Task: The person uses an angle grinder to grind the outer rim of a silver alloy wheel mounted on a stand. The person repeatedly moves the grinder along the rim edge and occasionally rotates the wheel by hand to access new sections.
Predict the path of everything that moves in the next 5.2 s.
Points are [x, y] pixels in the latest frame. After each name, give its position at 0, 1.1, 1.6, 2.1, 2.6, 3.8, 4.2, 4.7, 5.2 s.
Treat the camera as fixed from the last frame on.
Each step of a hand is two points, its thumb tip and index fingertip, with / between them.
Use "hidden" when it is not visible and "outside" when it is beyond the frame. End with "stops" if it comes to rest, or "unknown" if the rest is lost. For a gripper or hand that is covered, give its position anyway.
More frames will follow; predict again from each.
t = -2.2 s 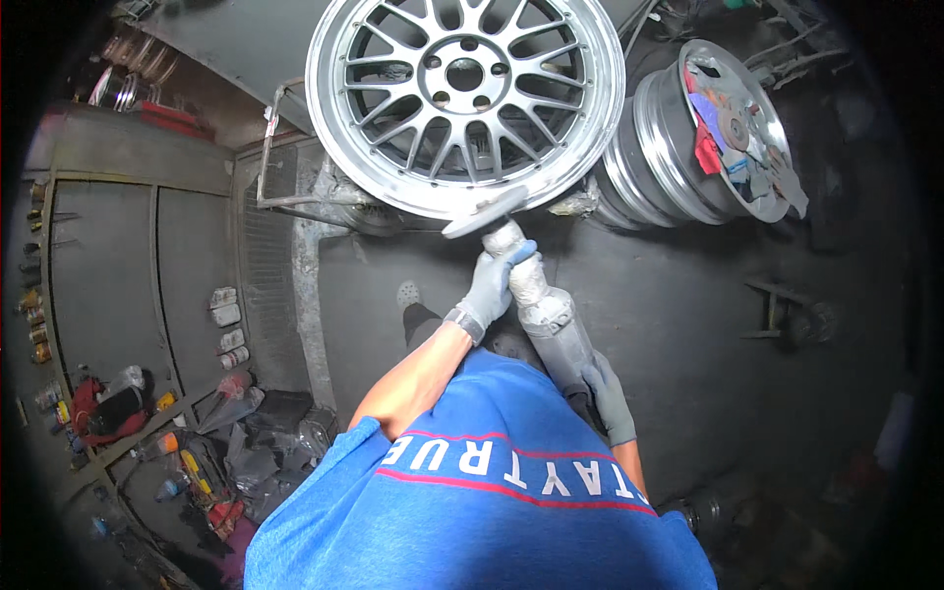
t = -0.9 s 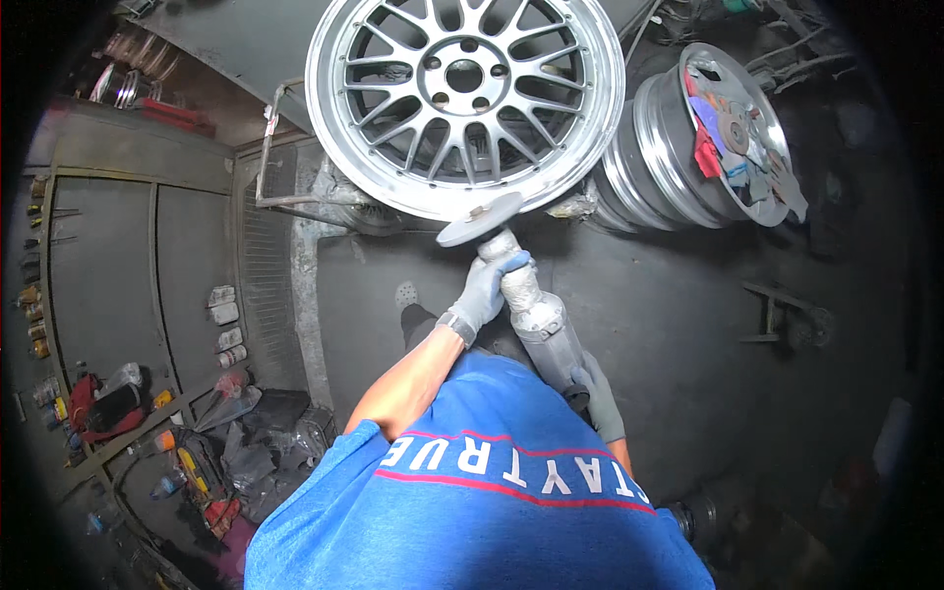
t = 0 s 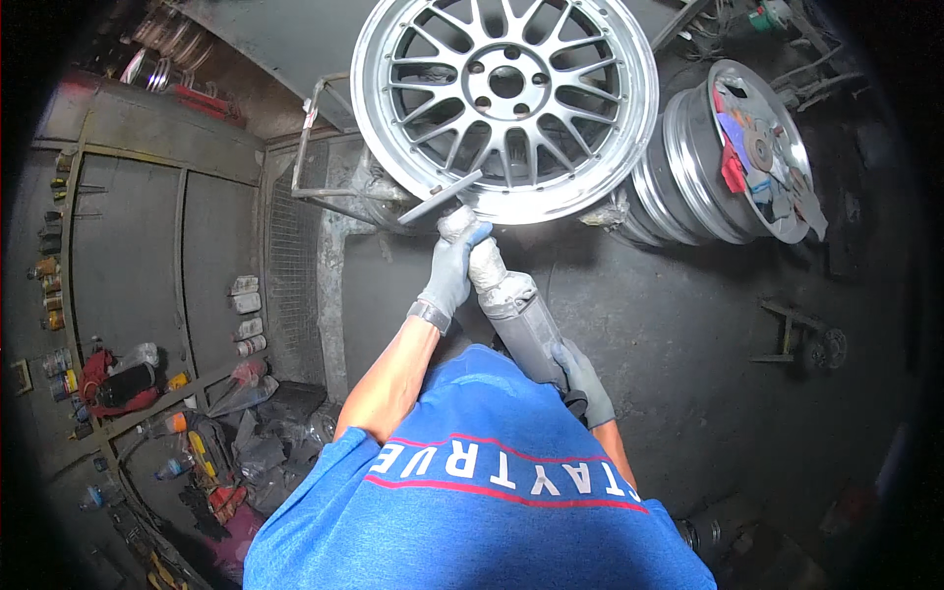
gray handheld grinder with disc: [499, 285] [497, 283] [580, 299] [565, 301] [551, 304] [561, 298] [583, 296] [620, 287] [566, 286]
left hand: [485, 227]/[483, 226] [488, 220]/[484, 209] [577, 235]/[571, 231] [564, 237]/[559, 236] [556, 239]/[550, 235] [557, 235]/[548, 226] [571, 235]/[567, 228] [599, 230]/[594, 228] [543, 229]/[538, 229]
right hand: [555, 349]/[550, 339] [552, 353]/[538, 349] [621, 371]/[611, 364] [604, 375]/[592, 369] [584, 380]/[568, 375] [608, 363]/[587, 362] [634, 359]/[620, 355] [673, 344]/[663, 335] [626, 341]/[615, 335]

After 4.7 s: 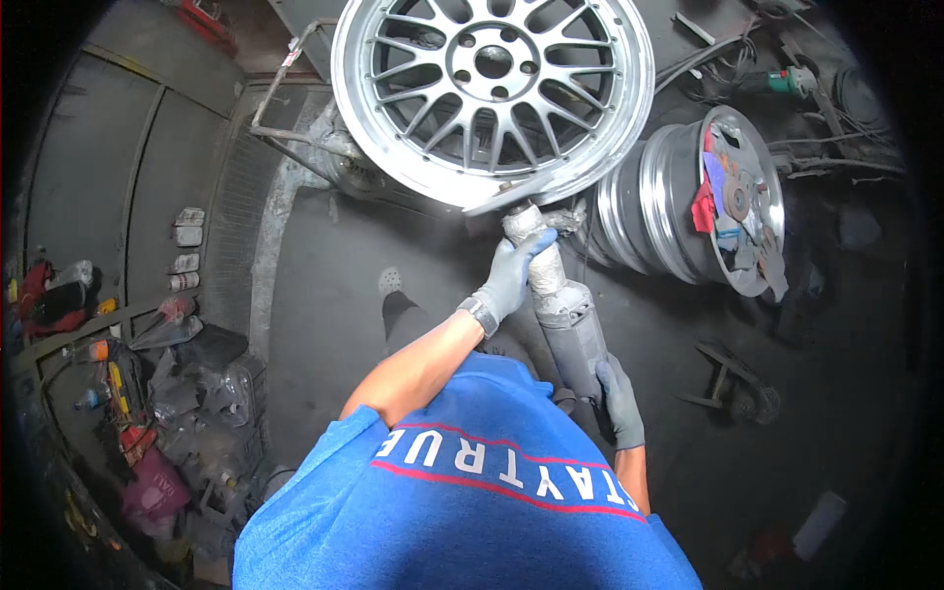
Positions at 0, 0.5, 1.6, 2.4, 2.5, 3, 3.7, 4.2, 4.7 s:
gray handheld grinder with disc: [556, 295] [501, 281] [505, 282] [528, 292] [511, 285] [550, 287] [463, 283] [413, 270] [359, 256]
left hand: [548, 232]/[543, 229] [490, 218]/[485, 217] [485, 226]/[487, 226] [516, 238]/[510, 233] [496, 229]/[489, 222] [547, 222]/[538, 212] [466, 215]/[463, 207] [408, 202]/[413, 203] [314, 211]/[320, 202]
right hand: [600, 364]/[592, 352] [552, 351]/[542, 342] [562, 338]/[558, 324] [582, 351]/[571, 339] [569, 340]/[556, 331] [596, 355]/[573, 354] [503, 358]/[493, 348] [451, 351]/[467, 335] [520, 246]/[529, 241]

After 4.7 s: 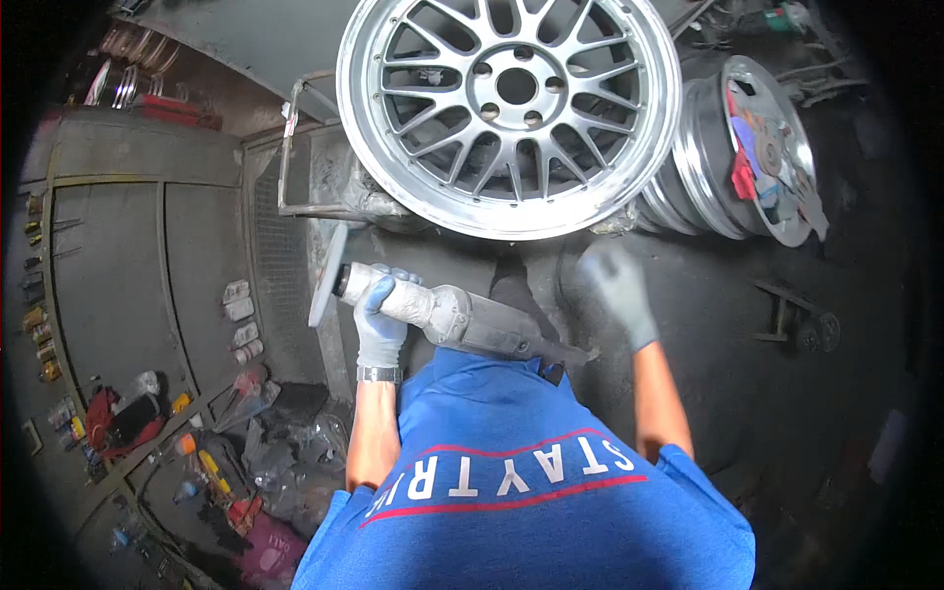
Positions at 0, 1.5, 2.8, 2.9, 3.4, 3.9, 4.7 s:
gray handheld grinder with disc: [443, 313] [444, 313] [580, 316] [560, 312] [569, 308] [602, 306] [611, 306]
left hand: [384, 282]/[386, 270] [408, 285]/[405, 269] [572, 258]/[567, 254] [549, 254]/[545, 253] [556, 251]/[552, 251] [590, 245]/[581, 243] [599, 247]/[591, 246]
right hand: [590, 262]/[595, 251] [522, 322]/[516, 314] [627, 380]/[626, 361] [611, 376]/[609, 357] [619, 370]/[617, 349] [648, 365]/[639, 351] [652, 361]/[645, 343]

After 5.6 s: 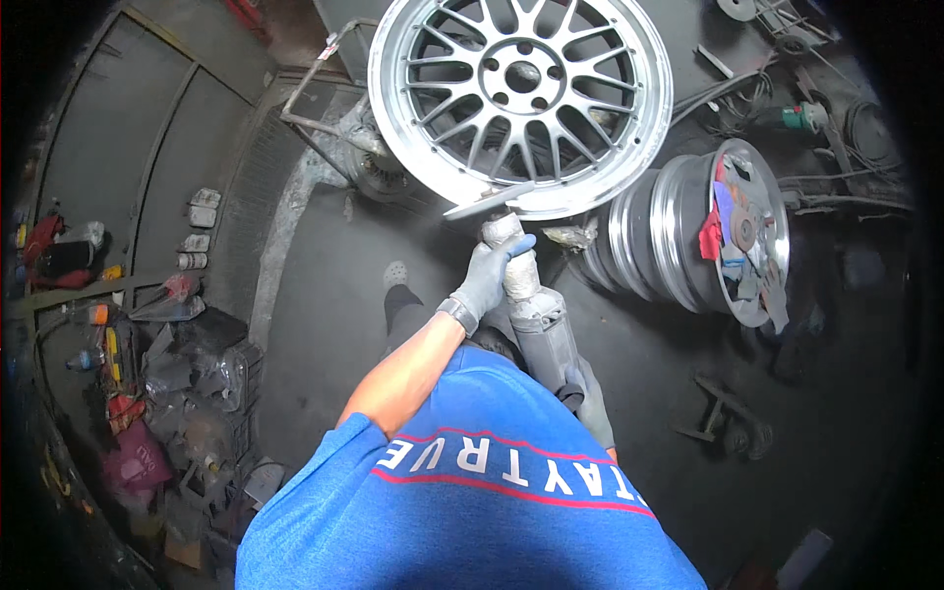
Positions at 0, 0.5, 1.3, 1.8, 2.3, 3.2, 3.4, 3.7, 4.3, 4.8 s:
gray handheld grinder with disc: [529, 301] [500, 289] [545, 304] [543, 311] [478, 283] [530, 327] [504, 316] [459, 288] [488, 300] [532, 310]
left hand: [526, 238]/[522, 237] [495, 226]/[491, 226] [550, 244]/[542, 234] [544, 252]/[538, 245] [474, 216]/[473, 212] [541, 268]/[537, 265] [512, 259]/[511, 254] [468, 223]/[465, 220] [504, 238]/[497, 230] [552, 247]/[547, 245]
right hand: [570, 369]/[566, 356] [551, 354]/[547, 340] [584, 364]/[567, 358] [577, 370]/[568, 359] [519, 345]/[513, 334] [551, 394]/[550, 381] [532, 385]/[528, 372] [493, 357]/[491, 345] [518, 374]/[505, 368] [552, 390]/[542, 382]

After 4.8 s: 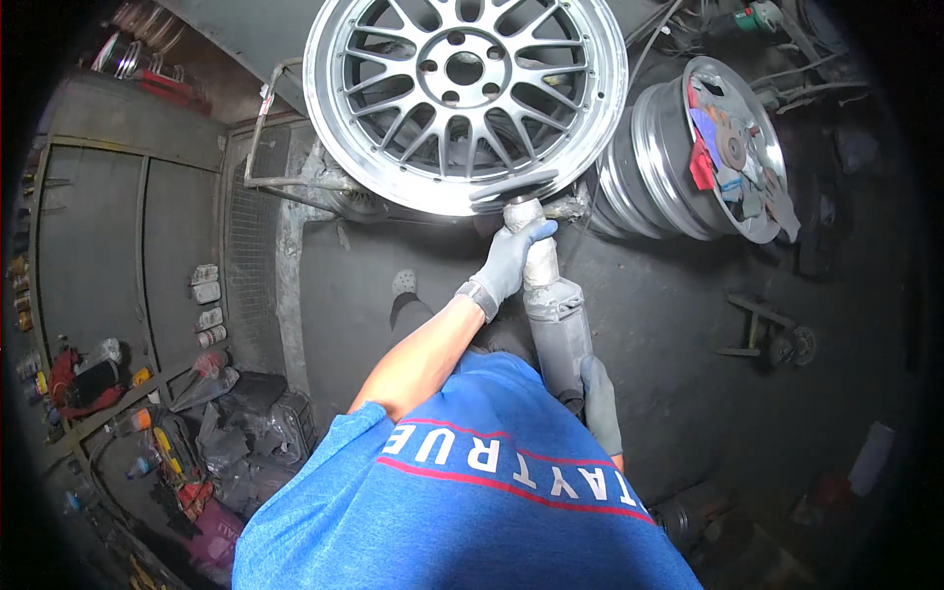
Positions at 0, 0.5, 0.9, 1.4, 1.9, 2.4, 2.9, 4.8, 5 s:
gray handheld grinder with disc: [549, 292] [481, 301] [440, 295] [524, 306] [511, 306] [433, 288] [530, 309] [428, 282] [410, 292]
left hand: [549, 226]/[544, 225] [490, 235]/[486, 231] [456, 231]/[457, 226] [526, 243]/[523, 238] [511, 240]/[507, 240] [440, 224]/[441, 217] [528, 244]/[521, 240] [421, 217]/[419, 216] [396, 259]/[400, 249]
right hand: [590, 362]/[578, 355] [510, 378]/[498, 375] [463, 375]/[448, 373] [558, 377]/[555, 366] [546, 376]/[544, 365] [471, 363]/[462, 355] [566, 379]/[561, 370] [475, 349]/[474, 335] [478, 337]/[467, 329]

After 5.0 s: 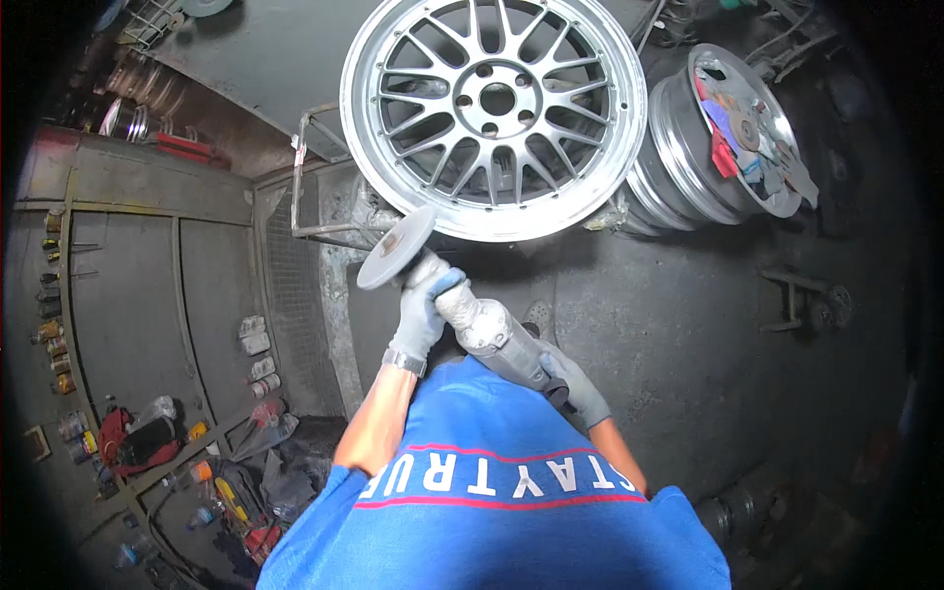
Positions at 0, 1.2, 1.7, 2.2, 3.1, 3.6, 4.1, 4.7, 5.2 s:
gray handheld grinder with disc: [475, 320] [459, 337] [520, 319] [601, 312] [531, 309] [605, 317] [523, 309] [593, 307] [546, 318]
left hand: [458, 291]/[461, 280] [429, 323]/[430, 310] [506, 273]/[500, 267] [594, 249]/[587, 250] [515, 249]/[513, 248] [594, 260]/[589, 259] [501, 253]/[499, 253] [588, 243]/[580, 242] [553, 257]/[550, 256]
right hand: [545, 353]/[532, 347] [594, 191]/[599, 199] [576, 334]/[554, 346] [640, 387]/[634, 369] [584, 372]/[582, 352] [644, 380]/[645, 358] [579, 364]/[579, 343] [630, 375]/[623, 363] [573, 395]/[573, 384]

